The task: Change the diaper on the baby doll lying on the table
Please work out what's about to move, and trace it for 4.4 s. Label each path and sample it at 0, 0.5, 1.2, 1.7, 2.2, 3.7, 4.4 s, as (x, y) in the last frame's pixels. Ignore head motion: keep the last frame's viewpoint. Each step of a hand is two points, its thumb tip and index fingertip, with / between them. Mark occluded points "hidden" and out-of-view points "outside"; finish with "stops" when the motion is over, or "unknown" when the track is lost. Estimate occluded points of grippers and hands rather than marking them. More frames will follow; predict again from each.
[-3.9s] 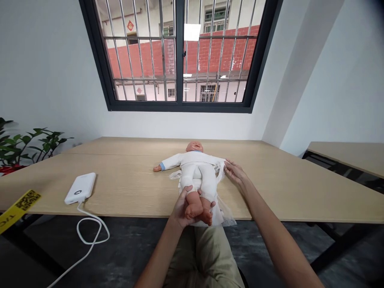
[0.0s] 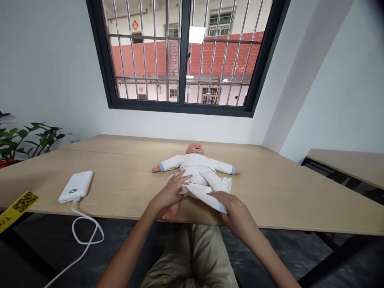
white disposable diaper: (201, 192) (201, 172) (197, 174) (198, 175) (200, 177) (193, 175) (195, 174)
left hand: (189, 193)/(196, 182) (195, 173)/(192, 174) (191, 168)/(182, 171) (187, 166)/(181, 170) (207, 178)/(209, 173) (214, 184)/(220, 175) (215, 193)/(221, 183)
right hand: (223, 209)/(206, 196) (213, 173)/(211, 166) (206, 169)/(209, 163) (209, 166)/(210, 164) (210, 165)/(212, 162) (229, 171)/(228, 172) (214, 162)/(215, 162)

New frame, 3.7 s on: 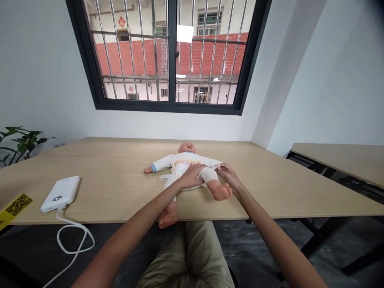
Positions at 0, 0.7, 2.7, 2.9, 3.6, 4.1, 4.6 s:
white disposable diaper: (185, 173) (187, 172) (192, 178) stops
left hand: (205, 180)/(211, 172) (206, 190)/(212, 179) (207, 162)/(206, 164) (205, 162)/(205, 164) (205, 168)/(206, 170) (195, 167)/(197, 167) (191, 170)/(192, 166)
right hand: (219, 168)/(218, 168) (204, 160)/(206, 160) (209, 159)/(205, 160) (209, 159)/(208, 161) (209, 159)/(209, 159) (198, 162)/(198, 162) (193, 166)/(195, 164)

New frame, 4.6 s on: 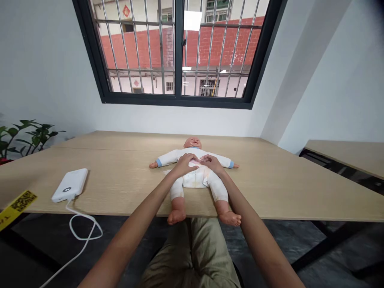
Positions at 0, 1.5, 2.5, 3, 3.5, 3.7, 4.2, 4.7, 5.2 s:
left hand: (197, 166)/(199, 162) (174, 165)/(169, 163) (172, 170)/(173, 168) (179, 166)/(176, 167) (168, 178)/(168, 172) (168, 174)/(168, 168) (180, 156)/(177, 151) (188, 163)/(187, 153) (187, 166)/(190, 159)
right hand: (199, 162)/(201, 160) (218, 153)/(216, 158) unknown

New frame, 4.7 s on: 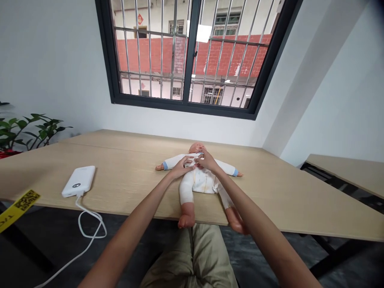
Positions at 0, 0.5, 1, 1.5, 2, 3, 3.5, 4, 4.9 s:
left hand: (195, 168)/(194, 158) (194, 171)/(197, 165) (193, 170)/(200, 167) (201, 167)/(199, 162) (203, 170)/(193, 169) (203, 171)/(199, 169) (203, 170)/(197, 170) (202, 167)/(194, 169) (197, 168)/(192, 167)
right hand: (196, 160)/(196, 154) (200, 164)/(199, 161) (208, 159)/(209, 159) (208, 165)/(207, 163) (208, 170)/(212, 174) (208, 169)/(211, 172) (208, 170)/(211, 172) (209, 167)/(214, 172) (212, 168)/(213, 172)

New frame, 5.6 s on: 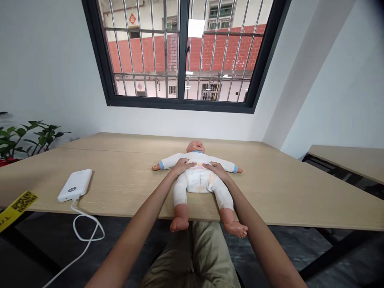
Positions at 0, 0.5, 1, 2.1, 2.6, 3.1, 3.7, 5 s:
right hand: (204, 166)/(208, 170) (203, 168)/(206, 167) (204, 167)/(205, 165) stops

